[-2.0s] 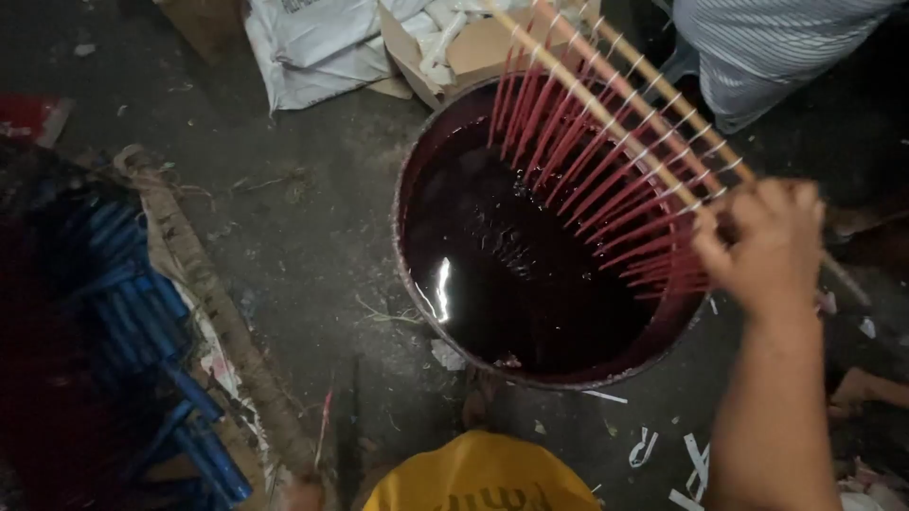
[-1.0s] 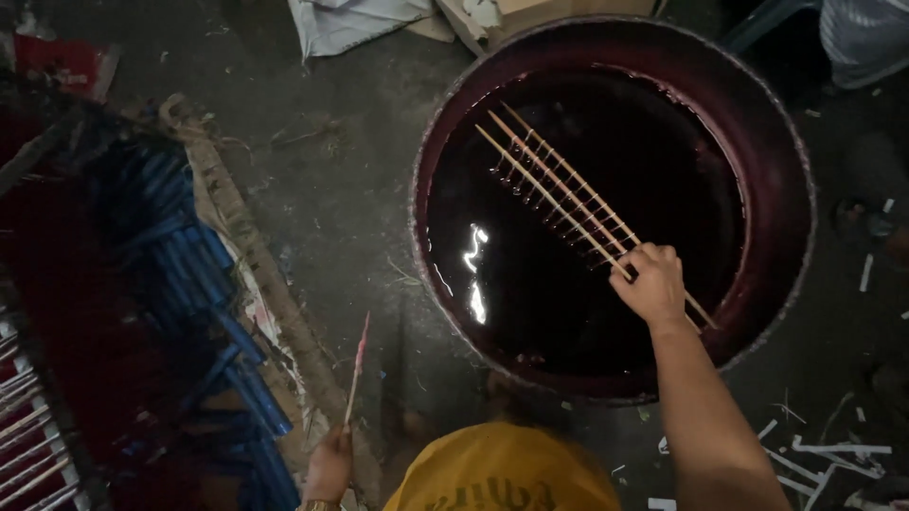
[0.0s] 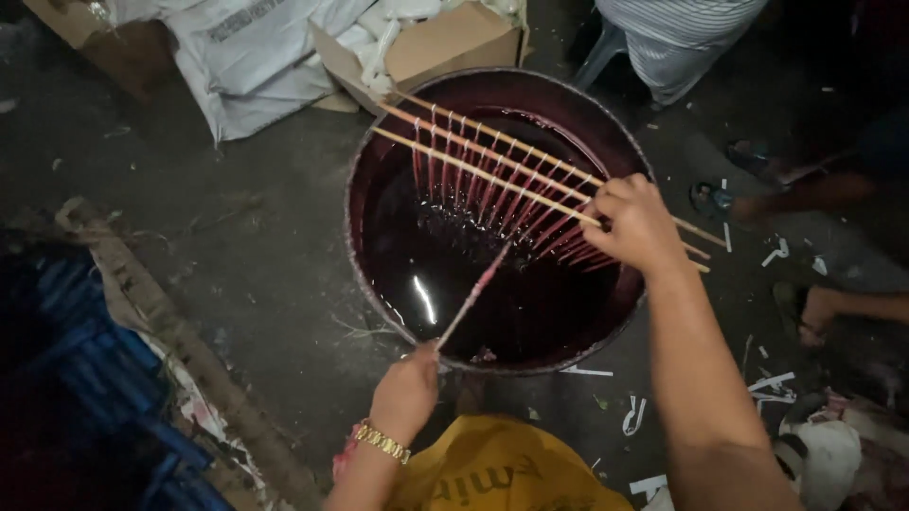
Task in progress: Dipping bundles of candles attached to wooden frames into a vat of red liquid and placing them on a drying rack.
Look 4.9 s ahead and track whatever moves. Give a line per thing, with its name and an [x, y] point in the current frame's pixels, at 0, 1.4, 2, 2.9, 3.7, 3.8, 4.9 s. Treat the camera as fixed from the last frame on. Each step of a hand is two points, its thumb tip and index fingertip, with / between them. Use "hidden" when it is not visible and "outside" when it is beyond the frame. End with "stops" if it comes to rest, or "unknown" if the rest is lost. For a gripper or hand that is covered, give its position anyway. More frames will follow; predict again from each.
thin stick with red wax tip: [473, 298] [514, 299] [575, 287] [307, 354] [283, 473] [285, 471] hidden
three wooden rods of red candles: [540, 182] [563, 91] [572, 84] [503, 184] [472, 218] [470, 218] [552, 171]
left hand: [425, 365]/[437, 347] [473, 344]/[475, 345] [533, 330]/[537, 321] [344, 342]/[329, 312] outside outside unknown
right hand: [585, 226]/[589, 217] [625, 162]/[637, 156] [624, 154]/[635, 151] [552, 254]/[561, 248] [514, 270]/[519, 268] [514, 271]/[518, 268] [594, 216]/[606, 206]

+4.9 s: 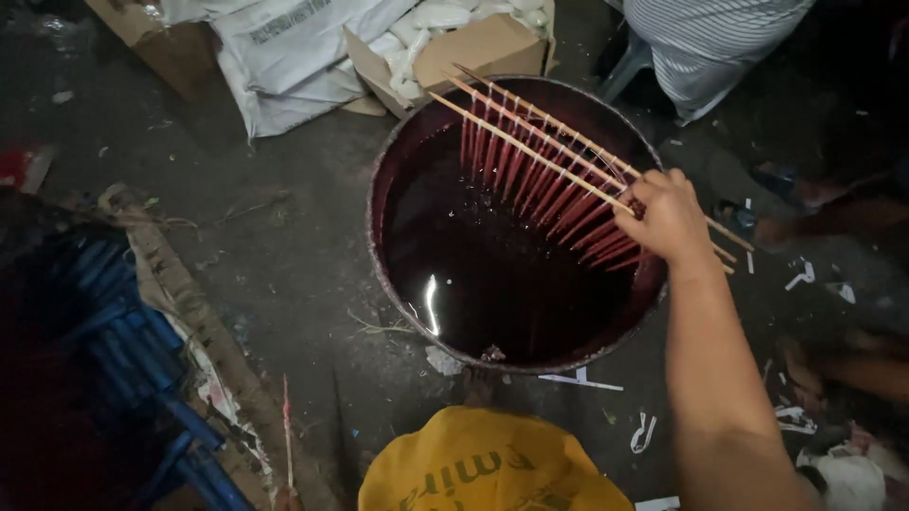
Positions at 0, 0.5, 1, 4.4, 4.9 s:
thin stick with red wax tip: hidden hidden [285, 443] outside outside
three wooden rods of red candles: [575, 170] [616, 121] [575, 137] hidden hidden
right hand: [615, 216]/[628, 207] [669, 157]/[683, 156] [628, 186]/[651, 186] unknown

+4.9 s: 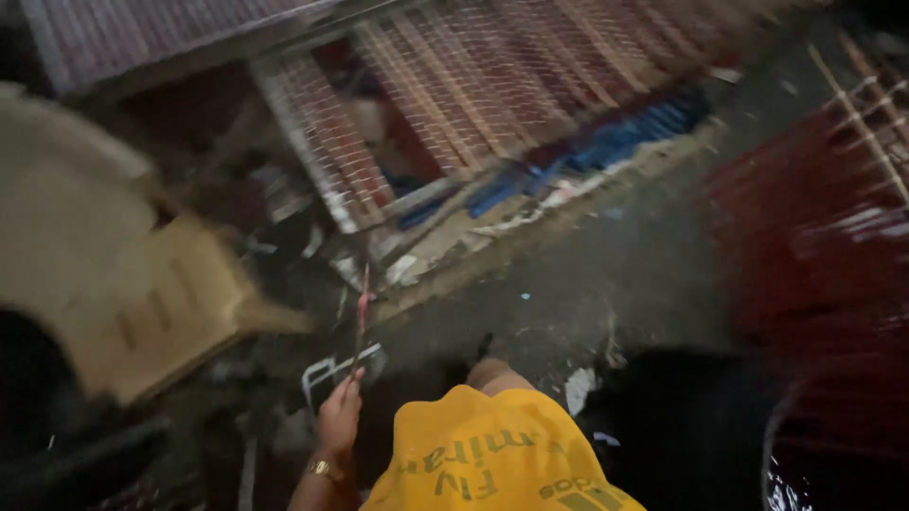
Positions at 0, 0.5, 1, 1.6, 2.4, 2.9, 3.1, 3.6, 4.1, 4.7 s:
thin stick with red wax tip: [361, 321] [259, 279] [223, 229] [202, 200] [175, 214] [177, 207] [179, 211] [187, 199] [190, 200] [183, 207]
three wooden rods of red candles: hidden outside outside [342, 32] [343, 94] [353, 106] stops
left hand: [353, 385]/[360, 371] [267, 334]/[274, 325] [226, 282]/[235, 277] [190, 248]/[201, 248] [163, 257]/[174, 253] [163, 251]/[175, 251] [165, 255]/[175, 257] [179, 249]/[189, 246] [185, 247]/[196, 246] [181, 254]/[191, 252]

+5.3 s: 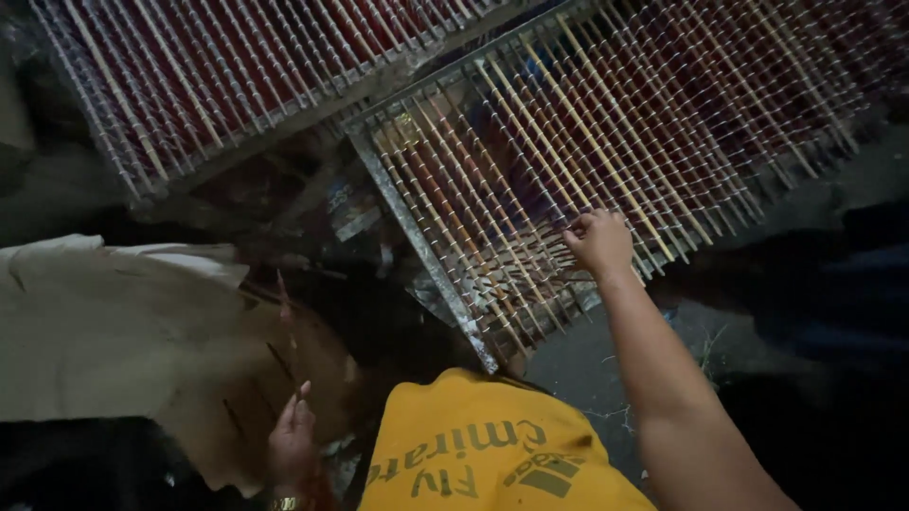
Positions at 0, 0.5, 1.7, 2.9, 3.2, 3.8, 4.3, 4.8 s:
thin stick with red wax tip: [290, 329] [416, 239] [762, 439] outside outside outside outside outside
two yellow rods and one gray rod of red candles: [552, 168] [653, 184] outside outside outside outside outside outside
left hand: [301, 403]/[305, 385] [374, 309]/[391, 292] [647, 443]/[656, 413] outside outside outside outside outside
right hand: [566, 230]/[576, 234] [680, 227]/[696, 227] outside outside outside outside outside outside

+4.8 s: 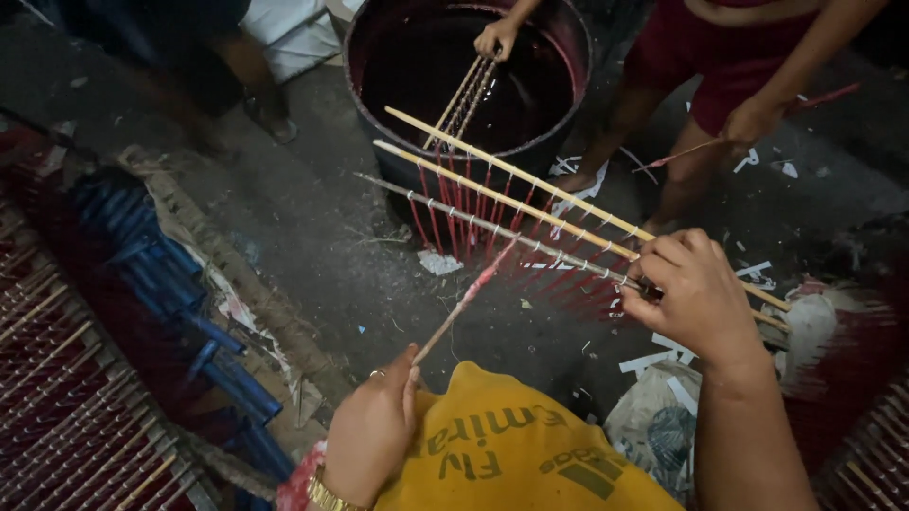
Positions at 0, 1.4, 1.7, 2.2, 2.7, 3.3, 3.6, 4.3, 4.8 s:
thin stick with red wax tip: [464, 301] [503, 310] [497, 308] [301, 293] [350, 292] [315, 308] [207, 287] [164, 221] [145, 127]
two yellow rods and one gray rod of red candles: [561, 230] [548, 220] [549, 211] [554, 240] [542, 257] [496, 234] [388, 132] outside outside
left hand: [417, 379]/[415, 346] [445, 385]/[445, 345] [432, 387]/[440, 350] [310, 386]/[314, 357] [340, 382]/[347, 354] [321, 399]/[325, 373] [220, 365]/[228, 340] [144, 287]/[165, 273] [123, 186]/[140, 180]
right hand: [633, 288]/[641, 280] [613, 279]/[620, 271] [618, 278]/[626, 269] [618, 292]/[627, 284] [610, 310]/[615, 299] [553, 272]/[563, 265] [444, 187]/[447, 182] outside outside

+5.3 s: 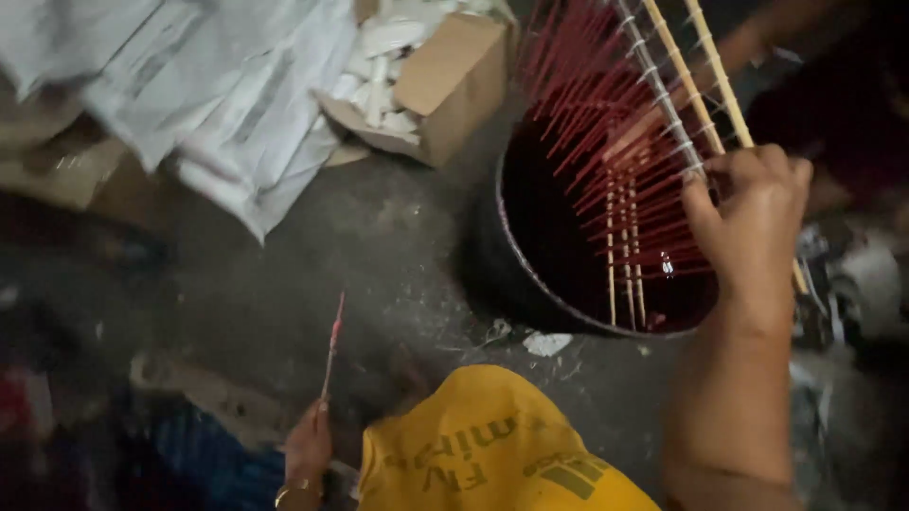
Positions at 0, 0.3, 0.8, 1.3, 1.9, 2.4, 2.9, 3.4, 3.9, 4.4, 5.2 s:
thin stick with red wax tip: [332, 348] [302, 341] [312, 317] [306, 342] [333, 342] [329, 357] [314, 325] [487, 266] [590, 229] [504, 230] [421, 292]
two yellow rods and one gray rod of red candles: [689, 106] [690, 132] [636, 154] [604, 170] [593, 192] [583, 202] [633, 184] [620, 202] [656, 167] [611, 173] [596, 206]
left hand: [320, 408]/[324, 400] [288, 390]/[288, 388] [290, 362]/[292, 371] [290, 379]/[284, 399] [317, 383]/[316, 391] [309, 397]/[307, 398] [300, 375]/[303, 361] [422, 305]/[433, 305] [518, 258]/[522, 242] [438, 276]/[456, 261] [393, 335]/[391, 329]
right hand: [693, 177]/[706, 169] [692, 193]/[702, 190] [634, 227]/[643, 229] [612, 246]/[620, 243] [597, 263]/[602, 263] [587, 261]/[591, 262] [640, 256]/[649, 252] [625, 270]/[638, 269] [664, 254]/[684, 253] [627, 251]/[636, 250] [604, 261]/[608, 259]

